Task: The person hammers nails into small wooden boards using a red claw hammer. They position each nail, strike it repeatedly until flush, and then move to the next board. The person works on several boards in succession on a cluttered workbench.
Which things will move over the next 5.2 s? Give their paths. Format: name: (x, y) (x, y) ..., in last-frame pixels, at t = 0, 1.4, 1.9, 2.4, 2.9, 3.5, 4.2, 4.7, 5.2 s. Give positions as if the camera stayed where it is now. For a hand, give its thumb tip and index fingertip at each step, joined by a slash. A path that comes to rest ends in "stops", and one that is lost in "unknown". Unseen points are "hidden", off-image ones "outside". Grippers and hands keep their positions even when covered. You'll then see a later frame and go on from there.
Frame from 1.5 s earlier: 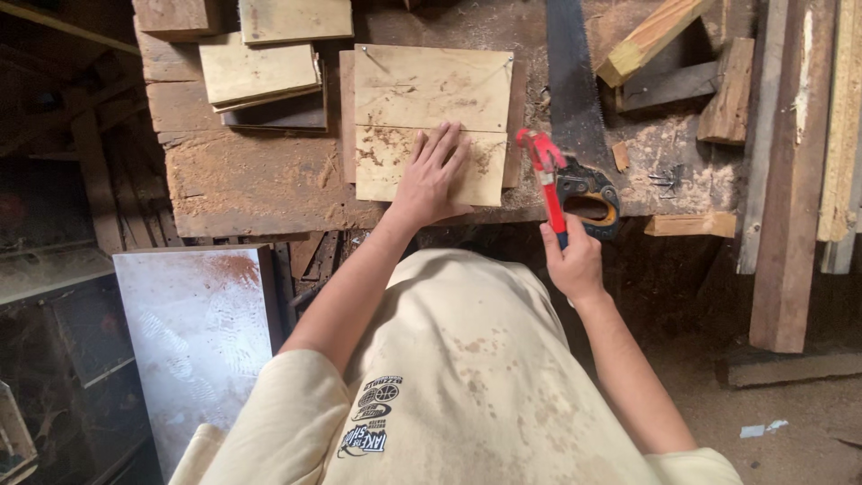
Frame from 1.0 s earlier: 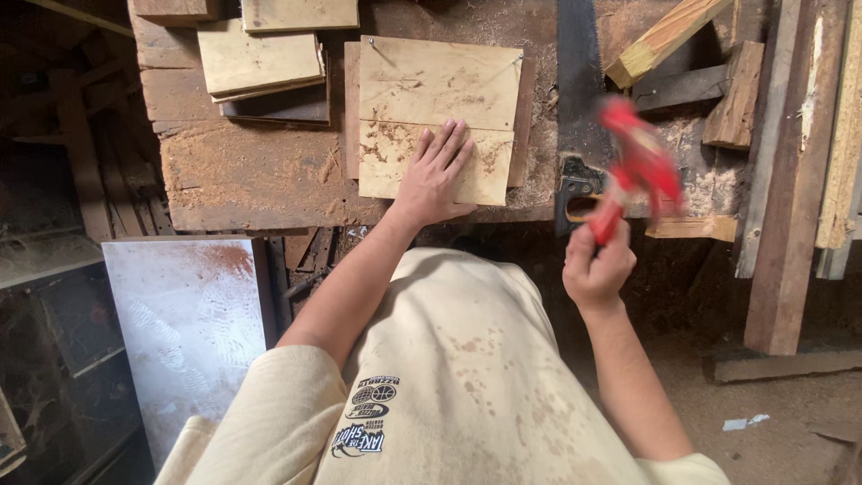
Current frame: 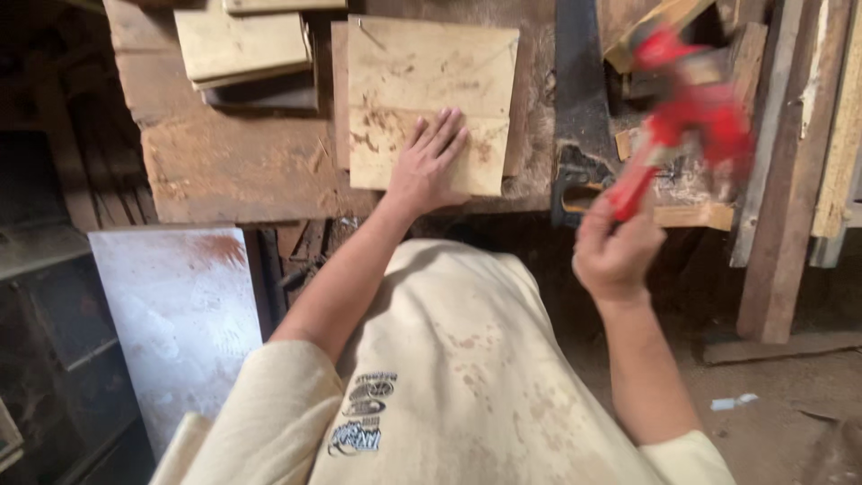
red claw hammer: (652, 155) (725, 191) (660, 191) (714, 188) (554, 166) (542, 171) (535, 165) (735, 151) (799, 192)
left hand: (465, 198)/(467, 130) (467, 200)/(467, 129) (467, 198)/(466, 132) (465, 197)/(466, 131) (468, 189)/(469, 127) (473, 206)/(473, 131) (464, 200)/(462, 129) (571, 161)/(581, 140) (667, 163)/(662, 158)
right hand: (597, 204)/(603, 199) (620, 216)/(616, 210) (587, 225)/(589, 223) (610, 220)/(609, 214) (550, 198)/(562, 193) (544, 210)/(562, 215) (538, 204)/(556, 207) (702, 183)/(692, 189) (766, 220)/(753, 226)

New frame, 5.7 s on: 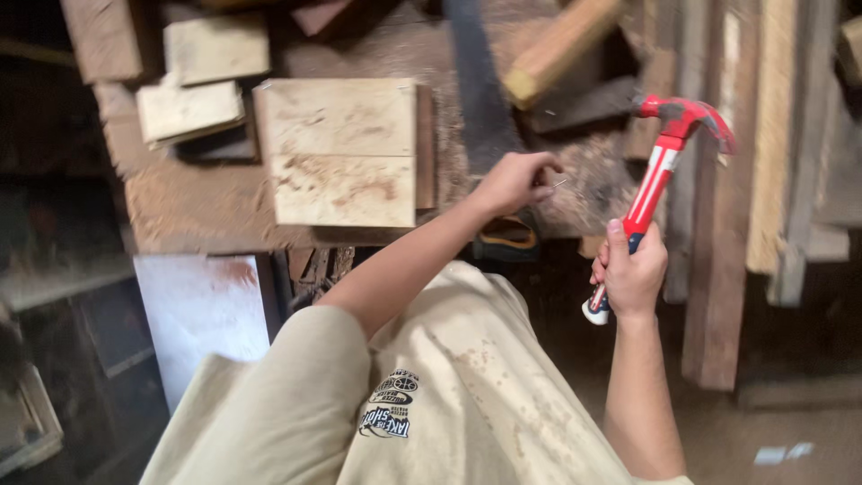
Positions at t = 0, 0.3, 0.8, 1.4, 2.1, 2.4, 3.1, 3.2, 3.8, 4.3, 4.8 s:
red claw hammer: (653, 185) (508, 170) (354, 183) (322, 191) (308, 191) (309, 195) (323, 190) (317, 184) (327, 174) (321, 137) (330, 160)
small metal nail: (558, 179) (425, 168) (219, 150) (223, 150) (224, 156) (225, 160) (229, 149) stops
left hand: (547, 191)/(554, 169) (350, 161)/(347, 151) (267, 149)/(262, 141) (275, 154)/(271, 148) (278, 162)/(273, 153) (278, 164)/(275, 154) (290, 183)/(264, 151) (297, 186)/(276, 159) (296, 180)/(272, 153) (299, 184)/(269, 151) (304, 193)/(276, 155)
right hand: (614, 219)/(616, 227) (480, 210)/(493, 217) (341, 225)/(355, 228) (320, 227)/(340, 223) (310, 226)/(328, 218) (314, 225)/(332, 218) (324, 220)/(342, 211) (320, 215)/(336, 209) (324, 217)/(339, 207) (308, 196)/(323, 181) (321, 205)/(338, 204)

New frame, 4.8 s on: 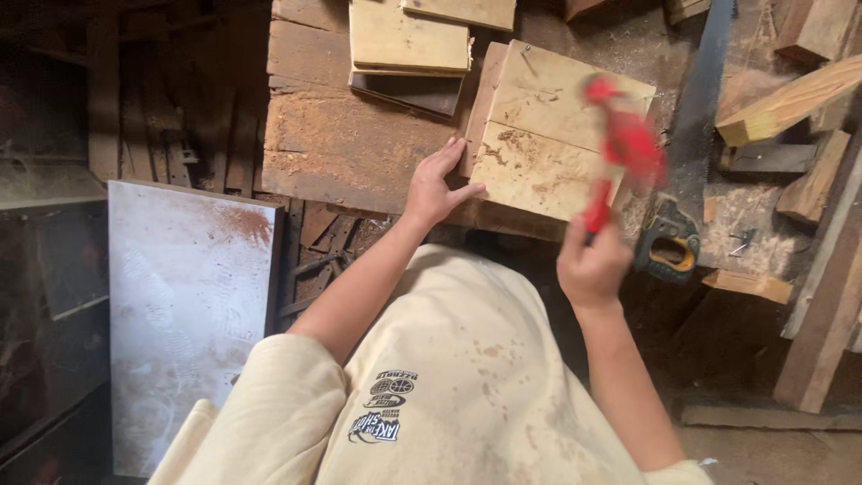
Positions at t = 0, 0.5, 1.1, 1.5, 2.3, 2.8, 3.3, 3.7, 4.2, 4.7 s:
red claw hammer: (609, 175) (601, 169) (606, 144) (541, 179) (556, 179) (683, 226) (775, 290) (780, 288) (784, 287) (790, 285)
left hand: (484, 186)/(463, 138) (484, 188)/(465, 139) (483, 188)/(463, 139) (480, 189)/(463, 140) (475, 187)/(455, 140) (607, 216)/(618, 206) (688, 235)/(691, 225) (697, 236)/(703, 228) (693, 237)/(696, 227) (704, 208)/(709, 203)
right hand: (581, 217)/(590, 219) (572, 213)/(580, 211) (577, 200)/(575, 196) (536, 211)/(551, 216) (550, 215)/(557, 223) (660, 254)/(656, 259) (747, 309)/(737, 316) (757, 307)/(750, 312) stops

